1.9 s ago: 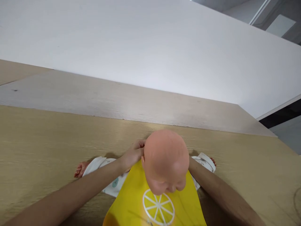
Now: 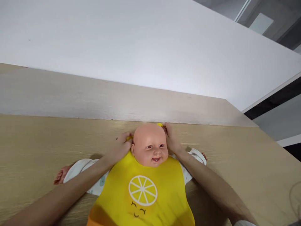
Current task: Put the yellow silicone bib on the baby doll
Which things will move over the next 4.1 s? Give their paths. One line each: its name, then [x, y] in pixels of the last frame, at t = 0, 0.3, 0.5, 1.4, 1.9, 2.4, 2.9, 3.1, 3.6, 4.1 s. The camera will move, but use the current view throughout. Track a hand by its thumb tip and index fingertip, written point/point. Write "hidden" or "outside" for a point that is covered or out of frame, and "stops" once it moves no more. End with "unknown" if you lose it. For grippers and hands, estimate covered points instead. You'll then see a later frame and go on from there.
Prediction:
yellow silicone bib: [142, 196] [140, 194] [140, 192] [139, 192] [143, 192] [163, 215] [205, 185] [226, 177] [233, 162] [232, 165]
baby doll in white pajamas: [142, 210] [141, 210] [141, 210] [140, 207] [146, 216] stops
left hand: [131, 141]/[137, 139] [130, 141]/[135, 138] [131, 141]/[135, 139] [132, 142]/[136, 139] [132, 136]/[132, 134] unknown
right hand: [161, 129]/[160, 130] [162, 131]/[161, 132] [162, 132]/[160, 132] [161, 135]/[160, 134] [167, 127]/[168, 132] [139, 191]/[134, 180] [222, 157]/[231, 174] [250, 159]/[260, 177] [235, 144]/[246, 151] [260, 149]/[273, 154]

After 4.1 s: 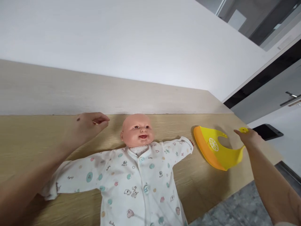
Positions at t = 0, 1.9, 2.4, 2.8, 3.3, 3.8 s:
baby doll in white pajamas: [141, 193] [146, 196] [149, 195] [148, 191] [144, 168] [140, 138]
right hand: [234, 130]/[244, 132] [154, 147]/[147, 139] [154, 152]/[144, 129] [154, 149]/[147, 126] [151, 133]/[148, 112] [147, 113]/[144, 97]

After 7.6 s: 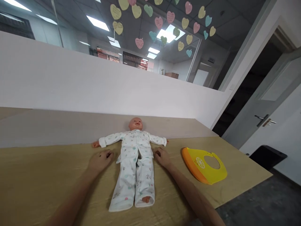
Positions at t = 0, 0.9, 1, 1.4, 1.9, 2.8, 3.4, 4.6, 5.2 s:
right hand: [157, 155]/[155, 155] [160, 156]/[157, 156] [160, 156]/[157, 156] [161, 155]/[159, 155] [120, 209]/[117, 207] outside outside/[114, 215] outside/[112, 220] outside/[117, 206]

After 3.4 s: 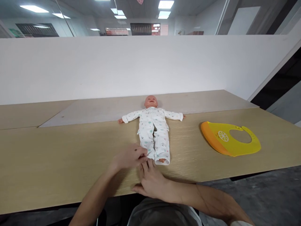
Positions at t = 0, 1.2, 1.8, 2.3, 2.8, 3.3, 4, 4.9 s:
left hand: [146, 157]/[143, 162] [146, 160]/[143, 164] [147, 157]/[143, 161] [148, 156]/[142, 160] [136, 131]/[131, 138] [135, 132]/[131, 139] [136, 138]/[136, 141] [136, 137]/[135, 141]
right hand: [131, 190]/[138, 165] [129, 179]/[138, 168] [130, 183]/[140, 160] [132, 172]/[139, 165] [137, 178]/[141, 171] [139, 207]/[138, 197] [171, 132]/[171, 130] [171, 132]/[172, 135]

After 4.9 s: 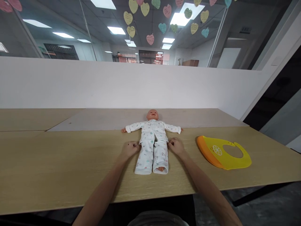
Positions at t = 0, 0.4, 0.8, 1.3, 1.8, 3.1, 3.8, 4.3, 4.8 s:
left hand: [137, 146]/[136, 149] [136, 145]/[134, 148] [136, 144]/[135, 145] [136, 138]/[140, 137] unknown

